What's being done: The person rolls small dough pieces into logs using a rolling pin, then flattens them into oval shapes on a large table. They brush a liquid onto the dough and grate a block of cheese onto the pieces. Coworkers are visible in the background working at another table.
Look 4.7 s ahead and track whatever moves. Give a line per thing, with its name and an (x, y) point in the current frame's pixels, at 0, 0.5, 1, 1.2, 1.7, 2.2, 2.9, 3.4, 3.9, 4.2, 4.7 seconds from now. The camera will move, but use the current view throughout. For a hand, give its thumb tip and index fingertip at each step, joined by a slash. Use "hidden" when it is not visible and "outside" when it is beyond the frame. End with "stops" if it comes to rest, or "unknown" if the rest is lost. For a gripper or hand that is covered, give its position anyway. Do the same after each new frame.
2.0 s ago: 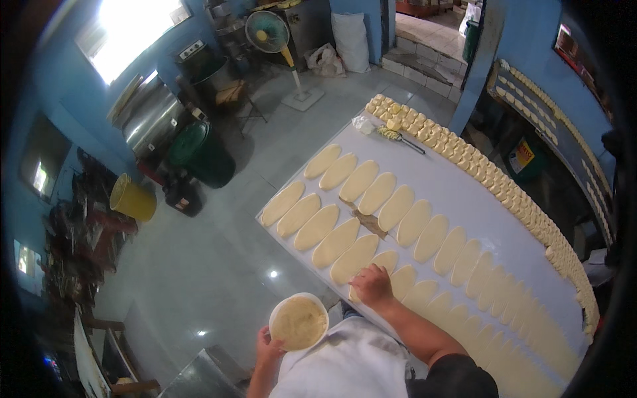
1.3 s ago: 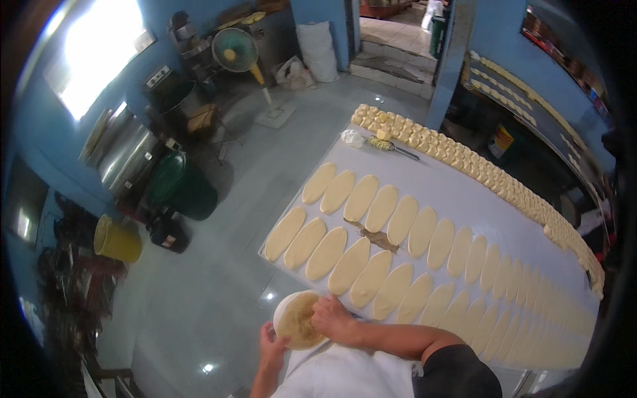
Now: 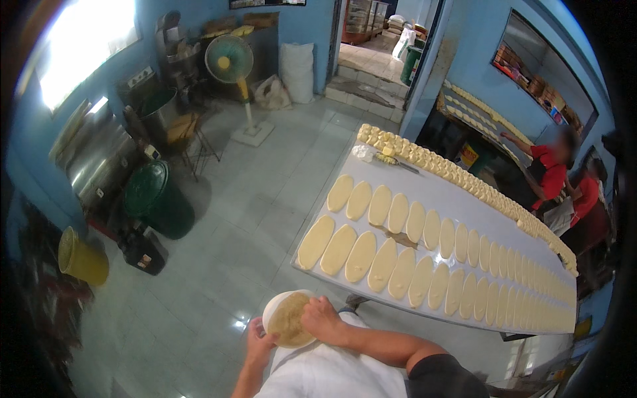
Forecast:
white plastic tub of sugar mixture: (292, 319) (277, 310) (265, 284) (270, 275) (275, 262) (249, 260) (295, 239) (293, 240) (290, 238) (300, 241) (318, 247)
left hand: (276, 334)/(263, 319) (261, 326)/(248, 314) (251, 301)/(238, 290) (256, 290)/(244, 279) (255, 270)/(246, 259) (231, 268)/(224, 261) (275, 243)/(272, 231) (273, 242)/(269, 234) (269, 239)/(266, 233) (280, 238)/(276, 232) (297, 241)/(297, 236)
right hand: (308, 322)/(312, 321) (327, 268)/(330, 270) (290, 265)/(291, 261) (282, 272)/(282, 271) (303, 238)/(304, 239) (341, 205)/(343, 207) (298, 244)/(302, 246) (366, 215)/(367, 218) (393, 224)/(393, 226) (331, 235)/(334, 236) (358, 240)/(358, 240)

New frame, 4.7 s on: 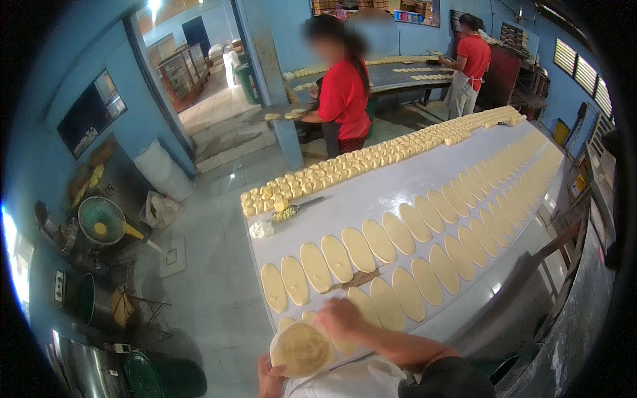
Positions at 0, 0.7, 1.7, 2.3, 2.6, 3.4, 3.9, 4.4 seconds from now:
white plastic tub of sugar mixture: (301, 349) (299, 364) (372, 342) (394, 330) (407, 327) (435, 307) (441, 298) (436, 283)
left hand: (280, 364)/(277, 353) (285, 381)/(276, 368) (355, 357)/(340, 346) (393, 349)/(369, 343) (407, 347)/(380, 343) (435, 323)/(412, 323) (449, 313)/(424, 314) (435, 296)/(412, 300)
right hand: (324, 321)/(325, 319) (378, 250)/(382, 250) (403, 295)/(401, 296) (406, 239)/(406, 239) (417, 240)/(417, 241) (449, 267)/(450, 267) (431, 225)/(432, 225) (447, 266)/(448, 264)

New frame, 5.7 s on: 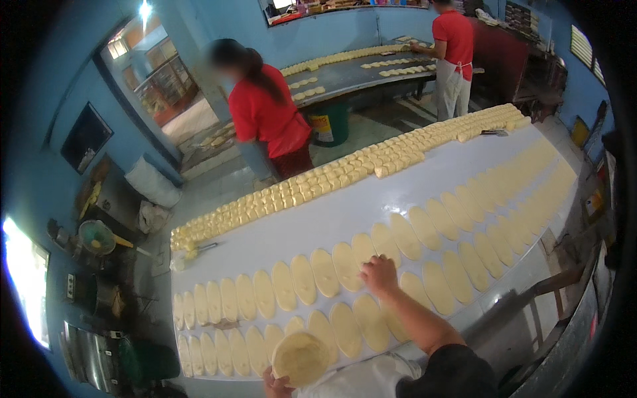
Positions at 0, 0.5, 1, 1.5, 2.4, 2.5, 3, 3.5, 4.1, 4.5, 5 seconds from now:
white plastic tub of sugar mixture: (300, 359) (329, 375) (351, 355) (366, 342) (439, 336) (457, 330) (533, 307) (575, 307) hidden hidden hidden
left hand: (284, 377)/(273, 366) (311, 385)/(304, 370) (330, 374)/(319, 362) (349, 365)/(335, 355) (408, 340)/(398, 325) (426, 334)/(414, 319) (510, 303)/(506, 291) (565, 300)/(560, 294) (593, 307)/(589, 301) (556, 297)/(551, 296) (534, 281)/(530, 278)
right hand: (363, 276)/(365, 273) (340, 373)/(341, 369) (376, 298)/(376, 299) (385, 277)/(387, 275) (437, 341)/(437, 334) (455, 333)/(455, 327) (529, 315)/(530, 314) (561, 345)/(565, 346) (563, 347)/(566, 351) (561, 341)/(559, 341) (570, 300)/(571, 298)

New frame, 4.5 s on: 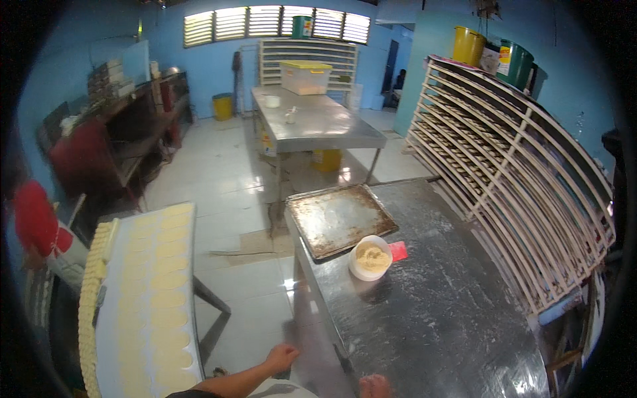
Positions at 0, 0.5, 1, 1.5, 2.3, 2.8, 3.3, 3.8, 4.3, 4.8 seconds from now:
clean metal grater with black handle: (99, 304) (99, 304) (99, 304) (99, 304) (99, 304) (99, 304) (99, 304) (101, 307) (109, 327) outside
large yellow cheese block: (119, 286) (119, 286) (119, 286) (119, 286) (119, 286) (119, 286) (119, 286) (119, 286) (141, 305) (166, 321)
left hand: (300, 352)/(297, 352) (261, 379)/(258, 373) (213, 332)/(217, 330) (186, 327)/(186, 321) (194, 344)/(191, 341) (189, 374)/(186, 369) (149, 358)/(148, 359) (109, 324)/(104, 320) (117, 339)/(116, 339) outside
right hand: (364, 384)/(363, 381) (311, 361)/(311, 351) (281, 349)/(282, 342) (250, 331)/(244, 329) (241, 304)/(244, 307) (249, 302)/(253, 298) (231, 272)/(234, 269) (118, 277)/(105, 269) (114, 284)/(107, 279) (134, 311)/(138, 319)

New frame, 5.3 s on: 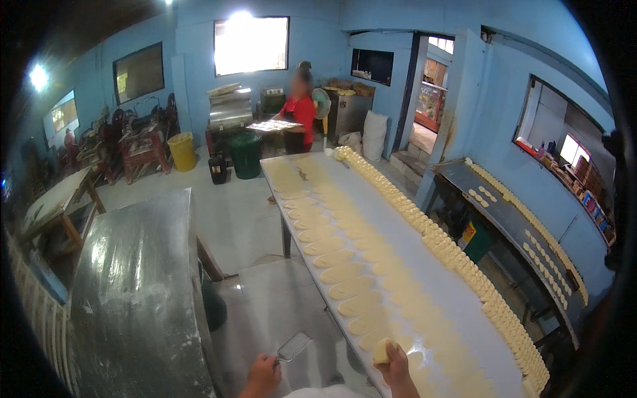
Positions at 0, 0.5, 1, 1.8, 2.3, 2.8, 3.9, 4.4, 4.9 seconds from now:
clean metal grater with black handle: (283, 355) (234, 288) (217, 239) (253, 161) (304, 152) (324, 160) stops
large yellow cheese block: (383, 351) (317, 254) (271, 197) (335, 183) (354, 181) stops
cheese-coated metal grater: hidden (344, 161) (344, 161) (344, 161) (344, 161) (342, 163) (296, 145) (292, 158) (291, 157)
left hand: (279, 368)/(278, 360) (231, 301)/(230, 296) (215, 251)/(214, 249) (245, 169)/(248, 166) (297, 156)/(300, 156) (319, 162)/(323, 163) (299, 160)/(296, 164) (291, 165)/(292, 169) (289, 162)/(289, 165)
right hand: (392, 344)/(384, 344) (321, 260)/(324, 255) (275, 201)/(277, 203) (332, 191)/(349, 194) (352, 191)/(366, 188) (346, 177)/(349, 178) (286, 159)/(290, 160) (297, 162)/(300, 163) (305, 159)/(310, 162)

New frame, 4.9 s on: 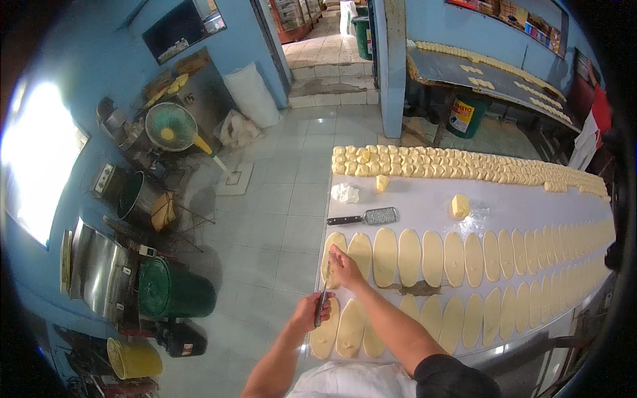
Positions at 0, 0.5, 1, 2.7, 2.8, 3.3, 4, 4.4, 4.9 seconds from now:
cheese-coated metal grater: (324, 287) (322, 280) (318, 286) (320, 288) (321, 288) (319, 287) (307, 296) (303, 303) (299, 310)
left hand: (319, 292)/(332, 296) (320, 279)/(325, 290) (315, 286)/(329, 293) (320, 285)/(331, 294) (320, 284)/(331, 294) (320, 282)/(332, 292) (306, 293)/(321, 302) (302, 301)/(317, 309) (299, 309)/(314, 317)
right hand: (331, 255)/(332, 245) (327, 274)/(327, 269) (338, 267)/(335, 265) (333, 280)/(327, 270) (333, 281)/(328, 271) (327, 276)/(326, 272) (340, 261)/(338, 259) (337, 265)/(338, 260) (326, 284)/(327, 282)

